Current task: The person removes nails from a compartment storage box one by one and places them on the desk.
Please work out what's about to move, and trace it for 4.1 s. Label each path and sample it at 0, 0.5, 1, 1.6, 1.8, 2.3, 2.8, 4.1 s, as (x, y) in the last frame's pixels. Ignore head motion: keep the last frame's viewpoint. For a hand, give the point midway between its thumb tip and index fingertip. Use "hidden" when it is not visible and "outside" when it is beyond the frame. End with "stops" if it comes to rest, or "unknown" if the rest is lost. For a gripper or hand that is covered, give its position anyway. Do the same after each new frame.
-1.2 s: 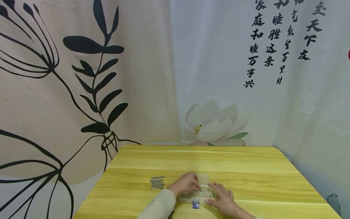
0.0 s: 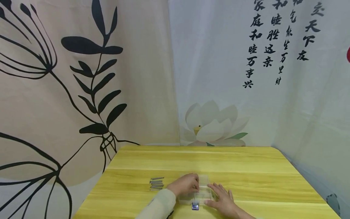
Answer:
silver metal nail: (201, 190) (200, 186) (193, 180) (178, 172) (172, 172) (161, 172) (157, 176) (158, 178)
left hand: (195, 191) (195, 186) (187, 181) (174, 173) (168, 172) (157, 173) (153, 176) (153, 177)

